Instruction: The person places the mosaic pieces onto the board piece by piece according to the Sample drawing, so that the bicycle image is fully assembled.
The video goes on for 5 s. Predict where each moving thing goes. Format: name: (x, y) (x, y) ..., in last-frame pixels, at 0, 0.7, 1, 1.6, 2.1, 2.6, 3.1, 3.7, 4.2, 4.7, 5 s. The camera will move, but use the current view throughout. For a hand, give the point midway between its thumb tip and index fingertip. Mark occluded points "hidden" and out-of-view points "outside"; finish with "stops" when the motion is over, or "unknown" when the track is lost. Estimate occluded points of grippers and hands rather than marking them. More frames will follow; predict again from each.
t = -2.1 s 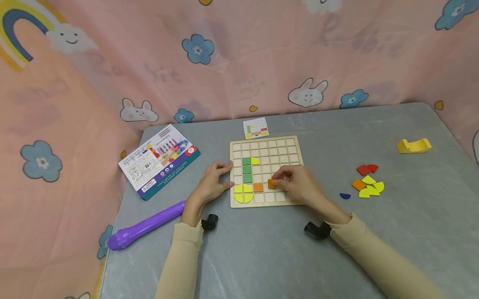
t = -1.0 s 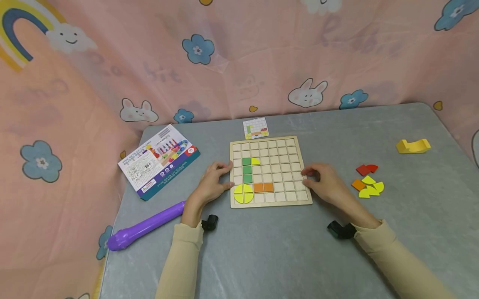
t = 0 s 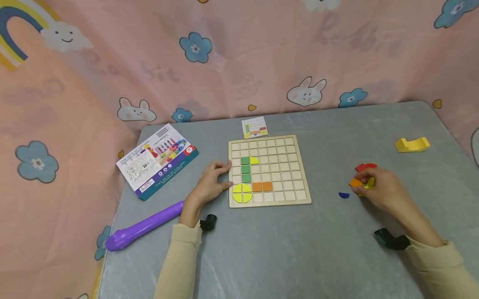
orange square tile: (356, 184) (298, 180) (285, 183) (278, 186) stops
blue semicircle tile: (344, 195) (344, 195) (344, 195) (344, 195) (344, 195) (344, 195) (344, 194) (337, 193) (296, 185) (269, 194) (267, 194)
right hand: (358, 183) (302, 181) (290, 184) (284, 186) (293, 186) (319, 189) (342, 193) (340, 195) (300, 187) (276, 196) (276, 196)

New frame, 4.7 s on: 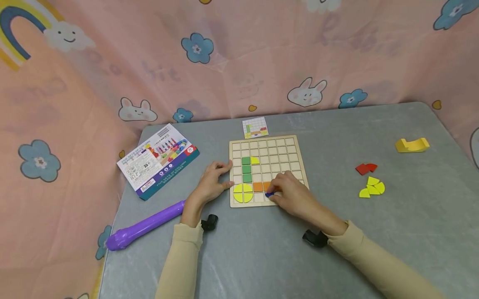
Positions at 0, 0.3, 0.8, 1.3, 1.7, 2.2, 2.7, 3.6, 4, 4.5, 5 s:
yellow quarter-circle tile: (373, 190) (373, 190) (373, 190) (373, 189) (373, 188) (372, 187) (362, 185) (299, 184) (289, 185) stops
right hand: (276, 196) (277, 196) (283, 198) (332, 188) (372, 188) (374, 189) (362, 183) (302, 184) (296, 184) (294, 183) (314, 185)

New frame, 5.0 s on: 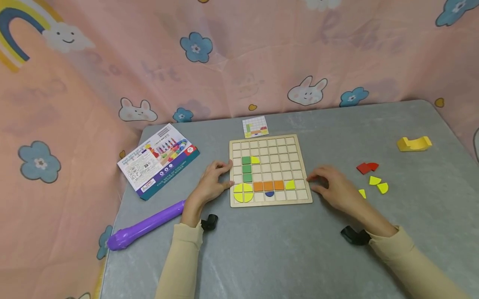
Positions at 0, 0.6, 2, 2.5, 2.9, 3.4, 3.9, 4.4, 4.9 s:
yellow quarter-circle tile: (362, 193) (361, 194) (300, 182) stops
yellow quarter-circle tile: (374, 180) (374, 180) (374, 180) (374, 180) (374, 180) (374, 180) (374, 180) (382, 181) (342, 183)
right hand: (315, 185) (362, 195) (306, 181) (303, 182) (306, 180) (336, 180) (366, 183) (379, 183) (343, 184)

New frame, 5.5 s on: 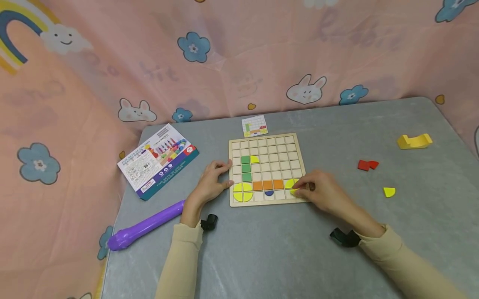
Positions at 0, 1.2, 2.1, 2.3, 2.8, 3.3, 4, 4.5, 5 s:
yellow quarter-circle tile: (389, 192) (389, 192) (390, 193) (391, 193) (370, 191) (313, 189) (301, 191) stops
right hand: (300, 191) (316, 190) (383, 192) (389, 192) (371, 191) (316, 190) (307, 192) (338, 176) (365, 164)

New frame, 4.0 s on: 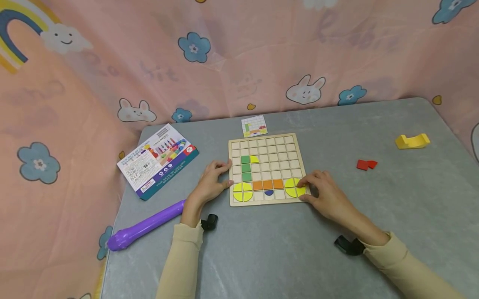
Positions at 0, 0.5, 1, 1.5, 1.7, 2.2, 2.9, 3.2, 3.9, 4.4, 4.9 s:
red square tile: (362, 165) (363, 165) (363, 165) (359, 165) (346, 165) (309, 167) (299, 171) stops
red quarter-circle tile: (372, 164) (372, 164) (372, 164) (372, 164) (372, 164) (372, 164) (372, 164) (372, 164) (371, 163) (370, 163) (352, 162)
right hand: (306, 192) (337, 176) (363, 164) (360, 165) (348, 166) (311, 167) (300, 171) (301, 171) (353, 165) (374, 162) (357, 161)

